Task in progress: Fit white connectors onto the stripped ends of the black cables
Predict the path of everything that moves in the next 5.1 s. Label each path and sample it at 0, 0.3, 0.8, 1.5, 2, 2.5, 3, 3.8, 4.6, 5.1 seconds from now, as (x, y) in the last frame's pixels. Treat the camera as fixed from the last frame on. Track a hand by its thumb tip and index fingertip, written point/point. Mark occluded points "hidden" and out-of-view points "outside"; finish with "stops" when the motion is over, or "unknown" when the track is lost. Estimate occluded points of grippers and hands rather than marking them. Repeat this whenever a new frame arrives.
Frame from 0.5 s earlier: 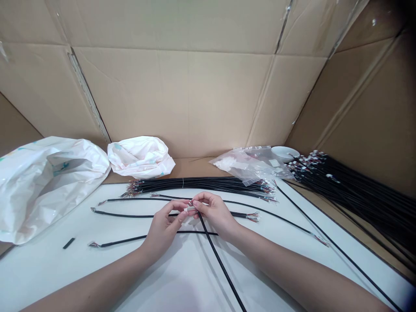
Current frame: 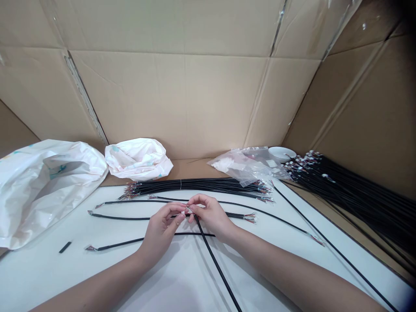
right hand: (188, 205)/(190, 205) (188, 206)/(189, 210) (190, 201)/(190, 206) (190, 204)/(190, 210) (190, 206)/(190, 212) (191, 208)/(190, 214) (190, 208)/(190, 214) (190, 210)/(191, 217) stops

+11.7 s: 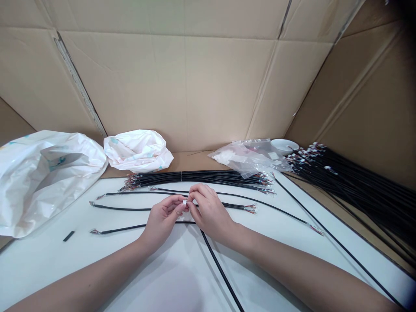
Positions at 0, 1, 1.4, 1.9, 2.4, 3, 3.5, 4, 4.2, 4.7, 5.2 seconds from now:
small white connector: (185, 203) (186, 205) (187, 206) (190, 211) (191, 211) (191, 212) (186, 205) (184, 202) stops
left hand: (185, 204)/(187, 202) (187, 205)/(189, 204) (188, 207)/(190, 206) (190, 213)/(194, 210) (191, 213)/(194, 212) (192, 213)/(196, 212) (187, 206)/(187, 205) (185, 203)/(185, 201) stops
right hand: (192, 202)/(189, 205) (192, 202)/(193, 210) (194, 206)/(193, 212) (195, 213)/(196, 217) (198, 216)/(198, 220) (197, 217)/(196, 221) (193, 205)/(193, 211) (192, 201)/(192, 205) stops

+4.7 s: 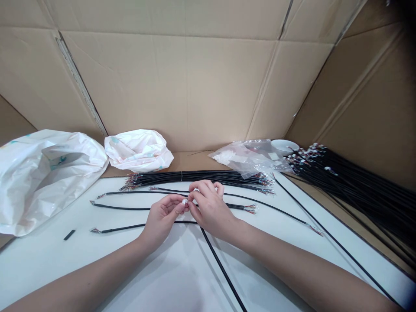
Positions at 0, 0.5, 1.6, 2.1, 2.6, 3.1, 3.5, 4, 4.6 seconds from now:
right hand: (192, 200)/(191, 204) (191, 198)/(192, 202) (191, 204)/(193, 210) (193, 204)/(193, 212) (192, 201)/(192, 204) (192, 201)/(192, 206) (193, 202)/(192, 209) (193, 202)/(193, 209) (192, 203)/(195, 211)

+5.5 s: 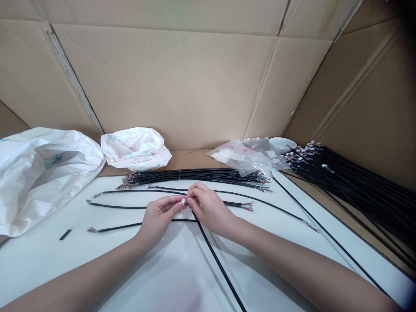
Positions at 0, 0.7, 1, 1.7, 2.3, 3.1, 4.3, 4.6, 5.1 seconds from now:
black cable with stripped ends: (217, 259) (215, 258) (219, 258) (238, 259) (240, 260) (242, 260) (243, 261) (239, 260) (232, 259)
left hand: (184, 204)/(187, 199) (182, 201)/(185, 199) (183, 203)/(187, 201) (184, 208)/(190, 208) (184, 206)/(187, 205) (183, 206)/(186, 204) (183, 206)/(185, 204) (182, 204)/(185, 201) (183, 199)/(185, 200)
right hand: (191, 197)/(190, 205) (185, 199)/(186, 206) (187, 201)/(188, 209) (188, 208)/(191, 216) (190, 204)/(192, 214) (190, 204)/(190, 212) (188, 201)/(190, 210) (187, 200)/(188, 205) (187, 199)/(189, 193)

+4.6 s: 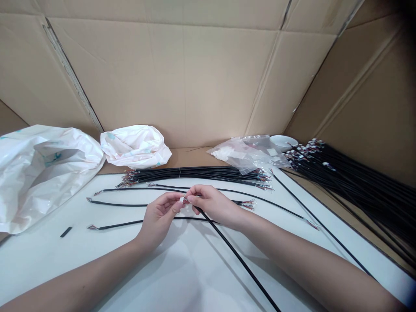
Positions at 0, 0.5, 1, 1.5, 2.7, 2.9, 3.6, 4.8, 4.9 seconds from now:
black cable with stripped ends: (239, 257) (232, 256) (225, 255) (221, 256) (217, 254) stops
right hand: (187, 198)/(188, 203) (187, 197)/(189, 191) (188, 195)/(192, 188) (189, 195)/(193, 188) (189, 198)/(189, 196) (188, 198)/(187, 197) (185, 196)/(189, 190) (191, 194)/(190, 192) (192, 194)/(189, 195)

